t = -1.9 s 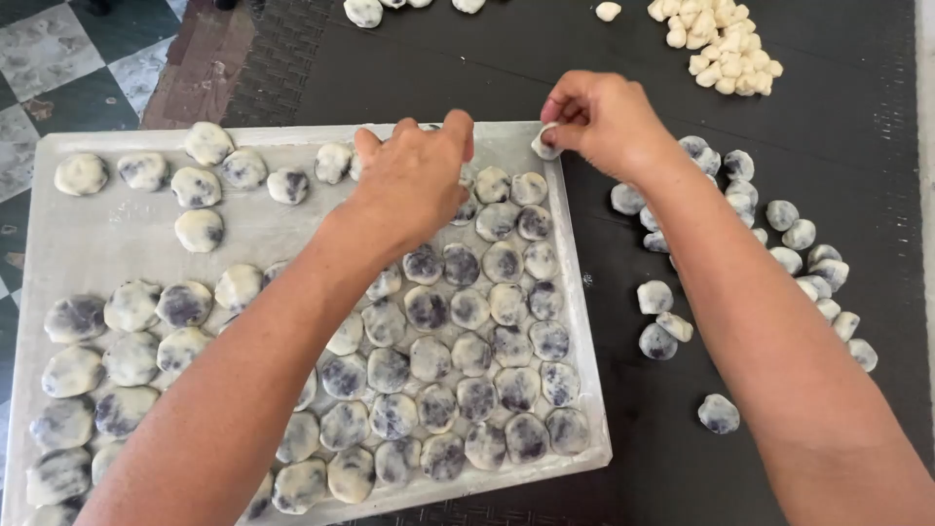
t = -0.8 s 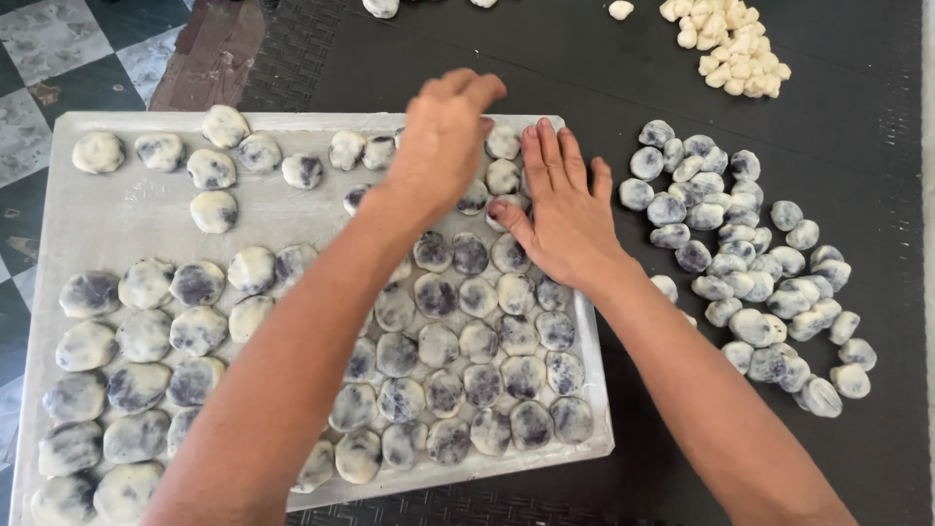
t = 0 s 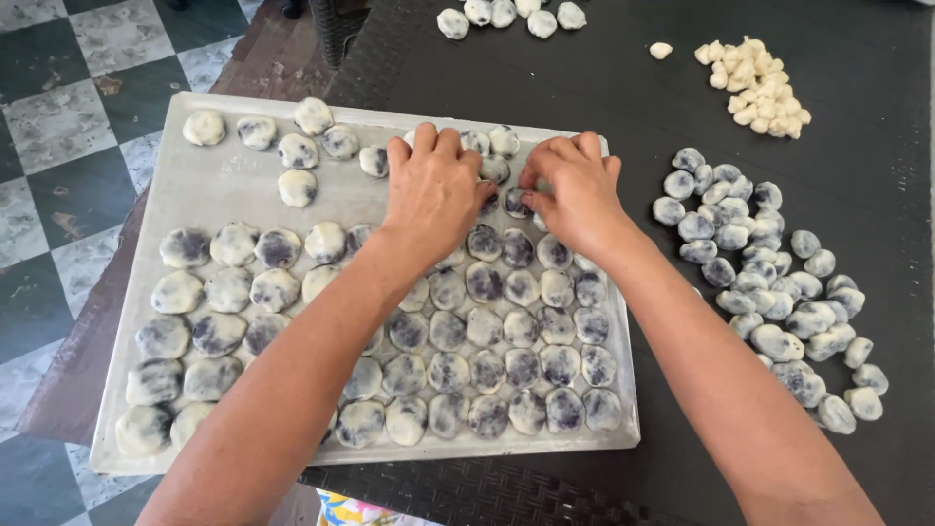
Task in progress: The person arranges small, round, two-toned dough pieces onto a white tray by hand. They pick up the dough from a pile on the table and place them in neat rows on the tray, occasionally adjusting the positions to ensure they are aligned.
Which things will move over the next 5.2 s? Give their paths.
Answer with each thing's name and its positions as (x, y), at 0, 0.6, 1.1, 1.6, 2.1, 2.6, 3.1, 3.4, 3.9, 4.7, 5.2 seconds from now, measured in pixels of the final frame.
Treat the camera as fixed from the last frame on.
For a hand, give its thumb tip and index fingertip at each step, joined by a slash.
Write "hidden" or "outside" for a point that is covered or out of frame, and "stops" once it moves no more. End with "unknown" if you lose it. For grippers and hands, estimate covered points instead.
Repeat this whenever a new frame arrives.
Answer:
dark two-toned dough piece: hidden (483, 198) (521, 162) (608, 132) stops
left hand: (487, 190)/(468, 172) (458, 210)/(463, 187) (451, 174)/(453, 150) (485, 198)/(480, 185) (490, 206)/(493, 183) (472, 188)/(476, 155) (429, 192)/(410, 185) (440, 202)/(418, 178) (432, 200)/(416, 187) (417, 221)/(412, 196) (353, 169)/(351, 150)
right hand: (522, 203)/(527, 190) (498, 199)/(478, 183) (522, 174)/(524, 144) (523, 205)/(516, 190) (539, 198)/(518, 193) (462, 279)/(505, 198) (492, 200)/(499, 179) (490, 186)/(511, 174) (450, 204)/(444, 188) (404, 286)/(434, 200) (371, 271)/(405, 185)

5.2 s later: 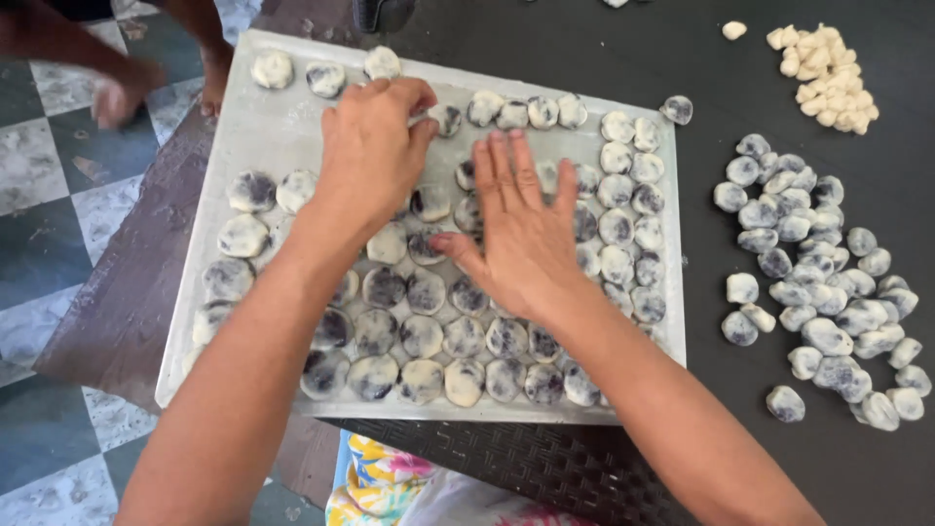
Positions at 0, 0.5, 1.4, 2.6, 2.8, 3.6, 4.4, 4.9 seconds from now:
two-toned dough piece: (513, 115) (513, 115) hidden hidden hidden hidden (511, 143) (513, 142)
two-toned dough piece: (571, 111) (570, 109) (576, 150) hidden hidden hidden hidden hidden
left hand: (428, 123)/(427, 104) (454, 115)/(479, 99) (551, 151)/(544, 129) (547, 152)/(560, 134) (543, 150)/(571, 119) (518, 133)/(513, 100) (470, 138)/(475, 116) (475, 164)/(462, 147)
right hand: (439, 231)/(479, 144) (585, 107)/(569, 85) (590, 154)/(590, 143) (536, 203)/(582, 138) (523, 189)/(575, 124) (549, 123)/(546, 103) (511, 138)/(520, 129) (523, 143)/(524, 125)

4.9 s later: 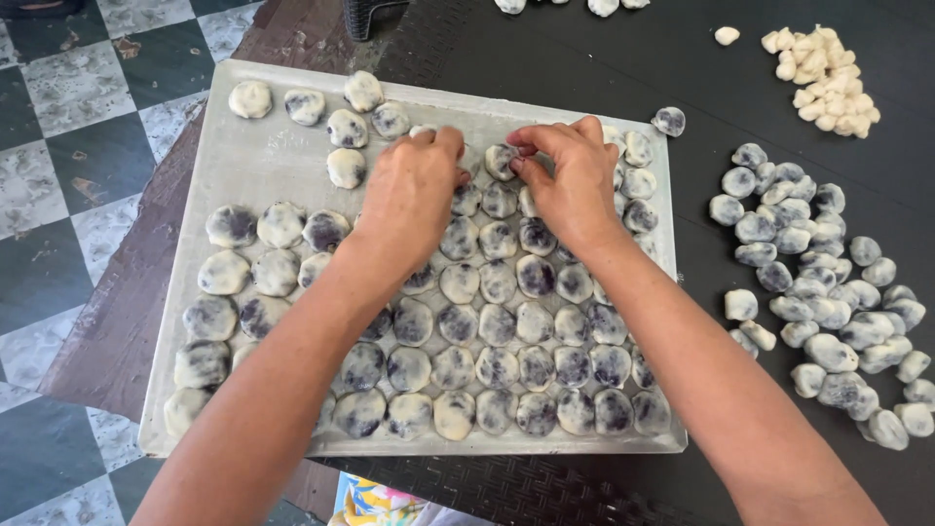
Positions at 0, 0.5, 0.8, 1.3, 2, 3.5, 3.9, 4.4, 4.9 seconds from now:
two-toned dough piece: (364, 91) (364, 91) (364, 91) (364, 91) (364, 91) (364, 91) (374, 99) (478, 126) (473, 118)
two-toned dough piece: (390, 120) (390, 120) (390, 120) (390, 120) (390, 120) (390, 120) (398, 131) (507, 125) hidden
two-toned dough piece: (422, 133) (422, 133) (422, 133) (437, 129) (547, 123) hidden (532, 134) stops
two-toned dough piece: (500, 161) (506, 159) (468, 158) (468, 158) hidden hidden hidden hidden hidden
dark two-toned dough piece: (668, 121) (668, 121) (668, 121) (668, 121) (605, 124) (571, 136) stops
left hand: (463, 184)/(448, 168) (446, 165)/(468, 148) (426, 111)/(444, 99) (431, 123)/(427, 118) (546, 121)/(542, 110) (328, 81)/(350, 63) (374, 109)/(364, 78) (477, 122)/(473, 91) (474, 126)/(477, 88)
right hand: (510, 162)/(509, 145) (507, 168)/(505, 145) (443, 220)/(493, 153) (543, 127)/(541, 81) (609, 109)/(614, 97) (444, 127)/(434, 80) (400, 136)/(407, 113) (520, 123)/(517, 99) (463, 177)/(509, 113)

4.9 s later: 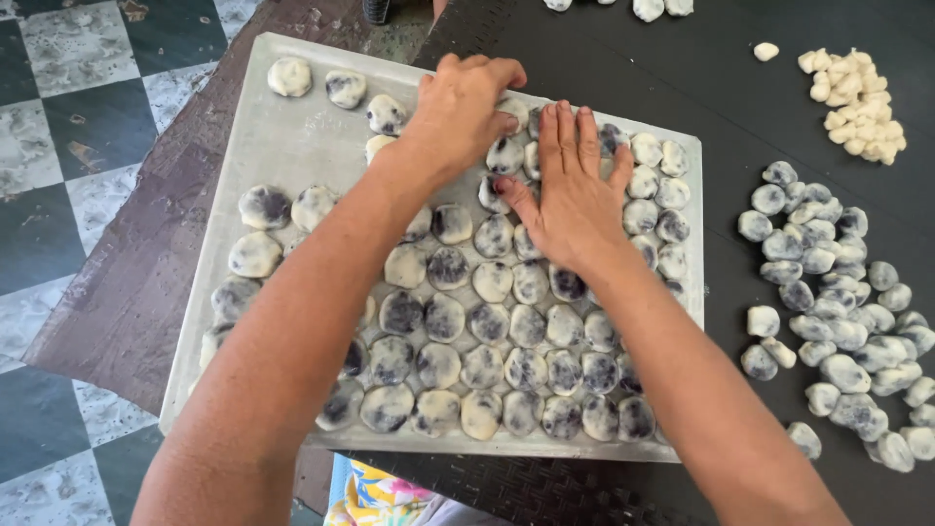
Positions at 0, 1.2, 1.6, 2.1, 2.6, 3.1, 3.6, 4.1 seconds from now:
two-toned dough piece: (386, 114) (386, 114) (386, 114) (421, 115) (458, 174) (459, 183) hidden hidden
two-toned dough piece: (378, 149) (378, 149) (378, 149) (394, 158) (409, 167) (432, 166) hidden hidden
left hand: (511, 122)/(518, 83) (393, 96)/(403, 73) (378, 124)/(342, 121) (404, 171)/(383, 149) (410, 168)/(394, 154) (430, 181)/(422, 144) (425, 191)/(440, 145) (326, 112)/(321, 73)
right hand: (502, 174)/(550, 111) (461, 176)/(498, 103) (433, 97)/(424, 68) (428, 115)/(425, 86) (468, 174)/(466, 152) (463, 198)/(458, 164) (414, 235)/(458, 145) (357, 222)/(403, 151)

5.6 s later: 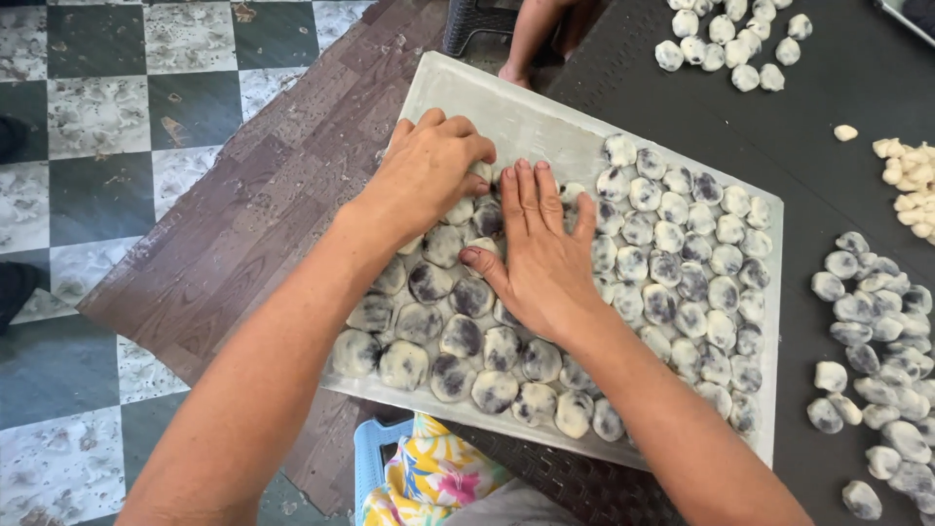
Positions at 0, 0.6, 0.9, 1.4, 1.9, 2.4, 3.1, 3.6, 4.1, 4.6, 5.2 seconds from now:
two-toned dough piece: hidden hidden hidden hidden (596, 155) (583, 171) hidden hidden (602, 168) stops
two-toned dough piece: hidden hidden hidden hidden (569, 135) (563, 165) (574, 151) stops
two-toned dough piece: hidden hidden hidden hidden hidden hidden hidden (708, 62) (713, 90) (593, 131) (619, 149)
two-toned dough piece: hidden hidden hidden hidden hidden hidden hidden hidden (680, 27) (561, 126) (567, 129)
left hand: (485, 188)/(487, 164) (463, 117)/(474, 93) (617, 81)/(616, 75) (682, 38)/(678, 37) (566, 145)/(560, 126) (562, 178)/(570, 157) (560, 76)/(576, 50) (690, 8)/(684, 5) (671, 31)/(673, 10) (555, 124)/(562, 110) (600, 151)/(598, 122)
right hand: (464, 255)/(508, 178) (446, 216)/(466, 155) (707, 89)/(695, 79) (693, 56)/(706, 44) (596, 157)/(608, 139) (582, 176)/(584, 157) (571, 164)/(571, 127) (712, 58)/(708, 39) (716, 87)/(713, 74) (601, 130)/(606, 119) (622, 142)/(624, 135)

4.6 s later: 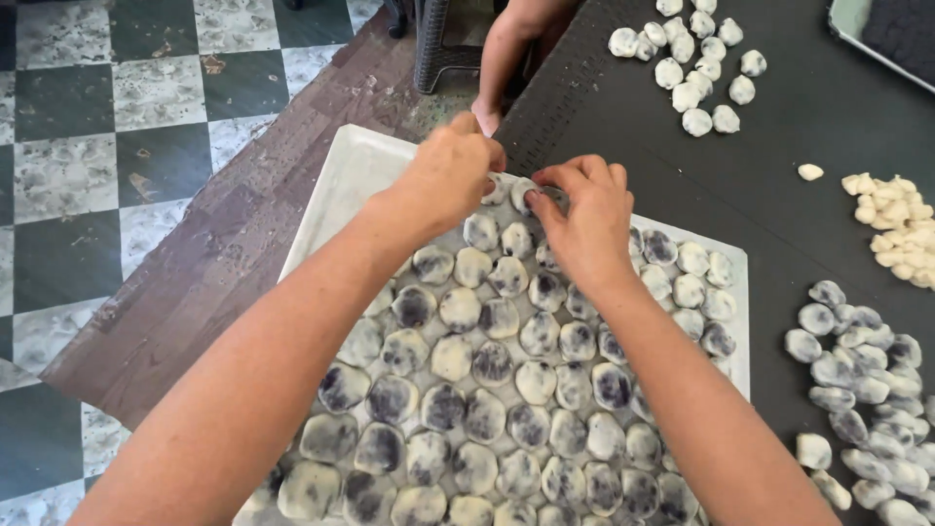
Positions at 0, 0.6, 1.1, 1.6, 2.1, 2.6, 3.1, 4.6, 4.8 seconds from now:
white tray: (504, 365) (504, 365) (504, 365) (504, 365) (504, 365) (504, 365) (504, 365) (504, 365) (504, 345)
two-toned dough piece: (526, 196) (556, 213) (541, 209) (541, 209) (541, 209) (541, 209) (541, 209) hidden hidden
left hand: (488, 187)/(495, 172) (536, 215)/(531, 185) (494, 174)/(508, 149) (474, 181)/(503, 158) (472, 176)/(509, 148) (565, 102)/(583, 91) (696, 130)/(709, 107) (310, 204)/(308, 185) (286, 254)/(299, 238)
right hand: (534, 195)/(539, 182) (559, 204)/(560, 198) (510, 250)/(555, 193) (469, 254)/(532, 189) (458, 265)/(514, 190) (607, 170)/(619, 128) (727, 117)/(719, 105) (581, 259)/(590, 197) (756, 311)/(796, 279)

